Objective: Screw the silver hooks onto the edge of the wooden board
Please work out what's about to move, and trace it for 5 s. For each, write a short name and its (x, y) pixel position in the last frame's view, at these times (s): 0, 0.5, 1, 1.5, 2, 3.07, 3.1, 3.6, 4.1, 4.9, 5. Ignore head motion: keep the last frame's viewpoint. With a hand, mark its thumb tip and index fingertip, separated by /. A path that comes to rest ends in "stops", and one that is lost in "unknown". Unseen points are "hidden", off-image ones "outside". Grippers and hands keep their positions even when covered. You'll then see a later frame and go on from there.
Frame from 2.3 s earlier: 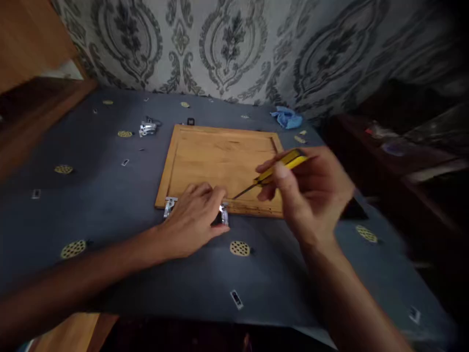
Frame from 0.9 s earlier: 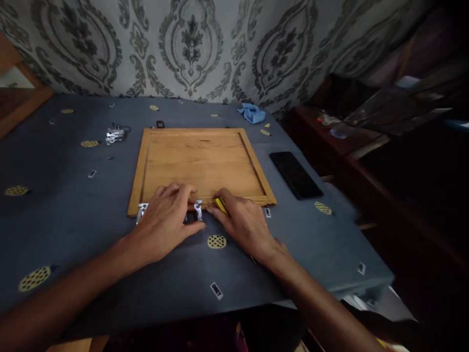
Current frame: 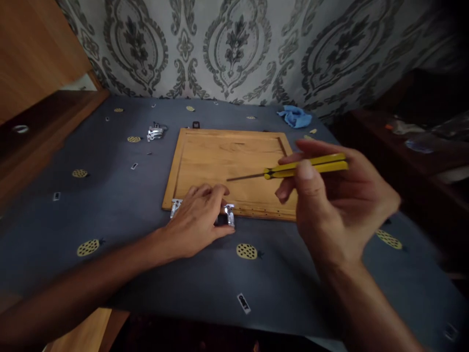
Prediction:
yellow and black screwdriver: (287, 170) (280, 187) (272, 190) (253, 185) (246, 181) (262, 187) (263, 187) (258, 185) (237, 182) (238, 175) (241, 180)
right hand: (297, 160)/(298, 143) (282, 174)/(282, 179) (275, 176)/(277, 181) (247, 174)/(256, 179) (233, 181)/(245, 181) (261, 178)/(275, 183) (261, 178)/(275, 183) (253, 184)/(253, 170) (230, 187)/(236, 170) (227, 182)/(236, 171) (233, 178)/(232, 169)

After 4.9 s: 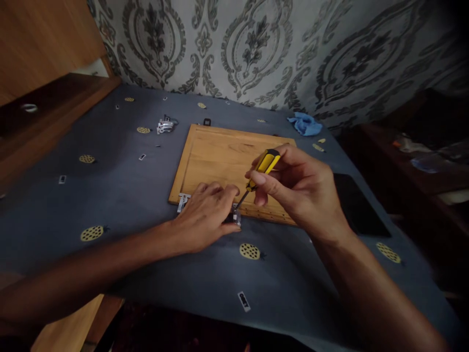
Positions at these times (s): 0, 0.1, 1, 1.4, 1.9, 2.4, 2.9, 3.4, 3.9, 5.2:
yellow and black screwdriver: (259, 174) (261, 179) (280, 186) (277, 187) (270, 183) (267, 186) (267, 186) (268, 186) (279, 191) (270, 191)
right hand: (248, 180)/(255, 170) (254, 176)/(251, 167) (276, 178)/(296, 182) (272, 177)/(293, 182) (269, 183)/(266, 172) (266, 187)/(264, 164) (268, 184)/(264, 171) (267, 180)/(271, 164) (278, 185)/(282, 180) (256, 190)/(268, 187)

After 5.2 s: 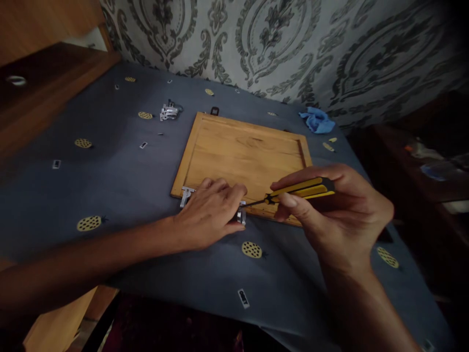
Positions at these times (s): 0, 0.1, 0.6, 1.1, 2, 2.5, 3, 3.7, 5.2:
yellow and black screwdriver: (289, 194) (289, 193) (300, 191) (293, 193) (292, 188) (291, 194) (288, 191) (270, 213) (265, 214)
left hand: (242, 225)/(241, 201) (242, 225)/(242, 200) (242, 225)/(239, 203) (242, 226)/(240, 202) (242, 225)/(239, 203) (241, 225)/(240, 201) (241, 225)/(240, 201) (240, 225)/(241, 200) (241, 227)/(249, 196)
right hand: (272, 191)/(287, 188) (273, 190)/(290, 187) (291, 182)/(320, 187) (288, 186)/(315, 191) (290, 180)/(306, 184) (275, 192)/(285, 183) (268, 192)/(282, 196) (255, 187)/(254, 205) (254, 191)/(253, 202)

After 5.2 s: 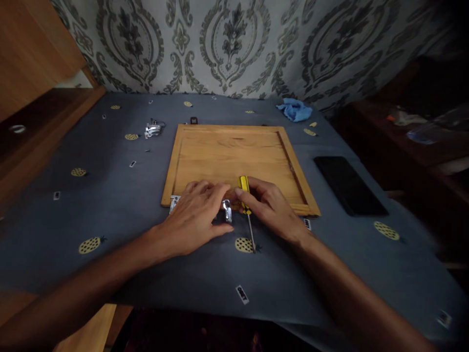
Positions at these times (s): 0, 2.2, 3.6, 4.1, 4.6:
yellow and black screwdriver: (248, 208) (246, 210) hidden (271, 183) (262, 180)

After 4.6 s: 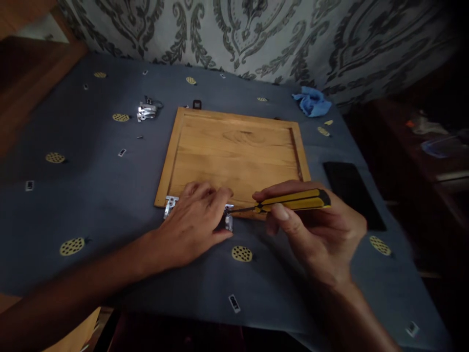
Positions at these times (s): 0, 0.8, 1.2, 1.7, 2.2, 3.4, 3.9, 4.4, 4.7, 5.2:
yellow and black screwdriver: (280, 203) (267, 201) (271, 204) (283, 205) (276, 208) (276, 207) (271, 205) (273, 211) (299, 210) (277, 211)
right hand: (268, 204)/(264, 197) (249, 205)/(260, 195) (252, 207)/(261, 201) (273, 201)/(281, 203) (261, 208)/(268, 193) (267, 200)/(276, 202) (260, 205)/(268, 203) (265, 212)/(269, 200) (287, 207)/(309, 209) (268, 205)/(287, 212)

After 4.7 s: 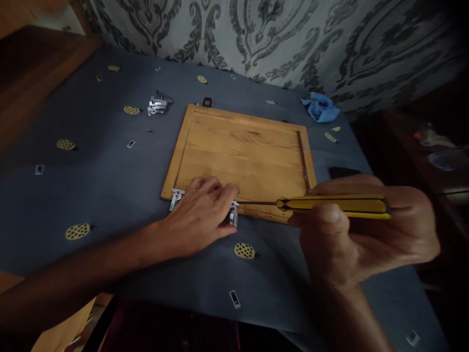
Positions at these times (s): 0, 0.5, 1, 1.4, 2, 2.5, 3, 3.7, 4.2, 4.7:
yellow and black screwdriver: (311, 204) (289, 204) (283, 201) (287, 204) (289, 203) (283, 203) (323, 210) (288, 206) stops
right hand: (299, 201)/(321, 203) (279, 199)/(299, 205) (271, 205)/(274, 188) (264, 204)/(289, 203) (271, 200)/(292, 202) (266, 209)/(266, 202) (291, 204)/(297, 212) (264, 203)/(276, 203) (268, 206)/(271, 198) unknown

